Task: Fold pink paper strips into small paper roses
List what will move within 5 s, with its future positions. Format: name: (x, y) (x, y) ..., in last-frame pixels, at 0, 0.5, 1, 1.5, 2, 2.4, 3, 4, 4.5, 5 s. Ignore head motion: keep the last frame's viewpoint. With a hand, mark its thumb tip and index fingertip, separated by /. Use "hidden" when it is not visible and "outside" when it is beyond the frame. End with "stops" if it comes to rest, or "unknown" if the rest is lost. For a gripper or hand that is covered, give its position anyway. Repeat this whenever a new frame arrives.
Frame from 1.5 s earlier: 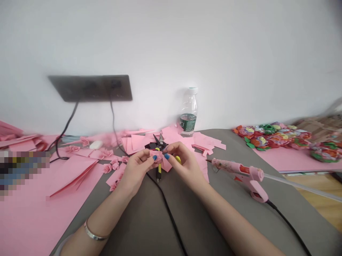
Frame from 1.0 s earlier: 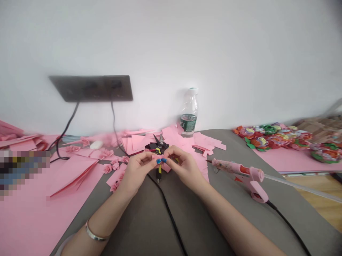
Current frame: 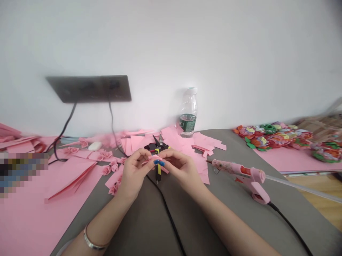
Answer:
small pink paper rose: (157, 159) (159, 160) (158, 157) (159, 158) (157, 157) (158, 160) (160, 160) (160, 160) (163, 169) (159, 162)
left hand: (157, 158)/(151, 159) (160, 160)/(158, 160) (157, 156)/(156, 154) (155, 159)/(157, 158) (154, 155)/(156, 153) (157, 154)/(154, 157) (159, 161)/(160, 160) (161, 162)/(161, 163) (164, 168)/(164, 172) (161, 163)/(161, 164)
right hand: (160, 161)/(158, 160) (161, 159)/(161, 161) (161, 157)/(161, 159) (160, 158)/(161, 162) (161, 158)/(160, 159) (160, 159)/(161, 161) (160, 158)/(162, 161) (162, 157)/(162, 160) (162, 162)/(165, 168) (164, 160)/(157, 162)

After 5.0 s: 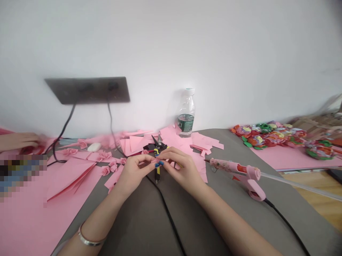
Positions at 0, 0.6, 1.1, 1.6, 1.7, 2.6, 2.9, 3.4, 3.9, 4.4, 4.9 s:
small pink paper rose: (158, 161) (156, 159) (158, 160) (159, 160) (160, 159) (159, 155) (158, 154) (160, 155) (158, 157) (159, 158) (159, 160)
left hand: (160, 162)/(160, 164) (156, 159)/(150, 159) (157, 159)/(157, 161) (156, 160)/(158, 160) (158, 161)/(159, 158) (156, 160)/(158, 158) (155, 158)/(156, 159) (155, 159)/(158, 158) (153, 161)/(158, 155) (154, 161)/(160, 157) (155, 162)/(160, 160)
right hand: (162, 160)/(156, 162) (160, 158)/(155, 160) (160, 158)/(160, 161) (162, 154)/(165, 160) (162, 154)/(164, 159) (160, 155)/(159, 157) (159, 157)/(159, 158) (161, 159)/(162, 156) (160, 162)/(159, 159) (163, 164)/(160, 162) (164, 165)/(161, 165)

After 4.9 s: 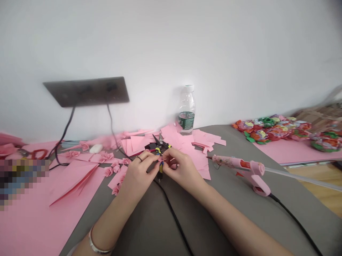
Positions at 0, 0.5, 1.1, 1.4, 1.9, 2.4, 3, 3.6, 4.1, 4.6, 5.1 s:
small pink paper rose: (161, 159) (160, 160) (161, 159) (161, 160) (159, 162) (158, 163) (159, 157) (158, 160) (160, 160) (159, 160) (160, 166)
left hand: (157, 161)/(162, 159) (156, 162)/(161, 160) (155, 162)/(159, 160) (157, 161)/(154, 154) (157, 160)/(150, 159) (157, 160)/(153, 157) (157, 159)/(156, 157) (156, 162)/(162, 160) (157, 161)/(158, 156) (157, 158)/(154, 152) (159, 161)/(153, 156)
right hand: (166, 164)/(163, 163) (166, 164)/(163, 165) (165, 166)/(162, 164) (164, 164)/(164, 164) (162, 162)/(162, 162) (160, 160)/(162, 164) (164, 158)/(163, 160) (164, 159)/(164, 164) (164, 159)/(163, 162) (164, 158)/(164, 162) (161, 163)/(160, 162)

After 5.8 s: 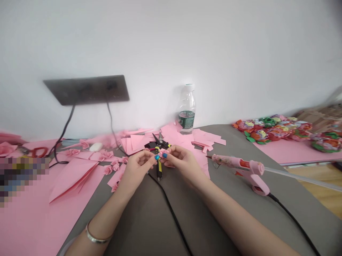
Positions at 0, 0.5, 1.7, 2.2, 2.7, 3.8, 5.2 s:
left hand: (159, 157)/(156, 159) (159, 156)/(155, 153) (156, 158)/(156, 157) (155, 155)/(154, 153) (156, 157)/(155, 153) (157, 155)/(159, 156) (160, 155)/(157, 155)
right hand: (162, 153)/(167, 156) (158, 157)/(163, 161) (156, 158)/(162, 162) (156, 157)/(159, 161) (161, 159)/(161, 160) (159, 157)/(159, 156) (160, 155)/(163, 157)

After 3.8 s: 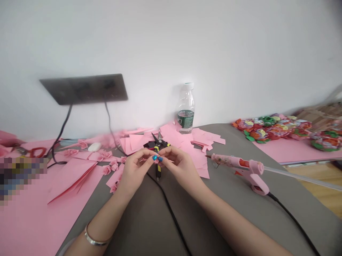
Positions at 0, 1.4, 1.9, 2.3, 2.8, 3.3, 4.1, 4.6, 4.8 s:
right hand: (158, 157)/(158, 156) (159, 155)/(163, 157) (158, 156)/(160, 158) (157, 157)/(160, 160) (160, 155)/(159, 159) (160, 156)/(158, 159) (159, 157)/(158, 160) (163, 155)/(164, 160) (163, 156)/(162, 161)

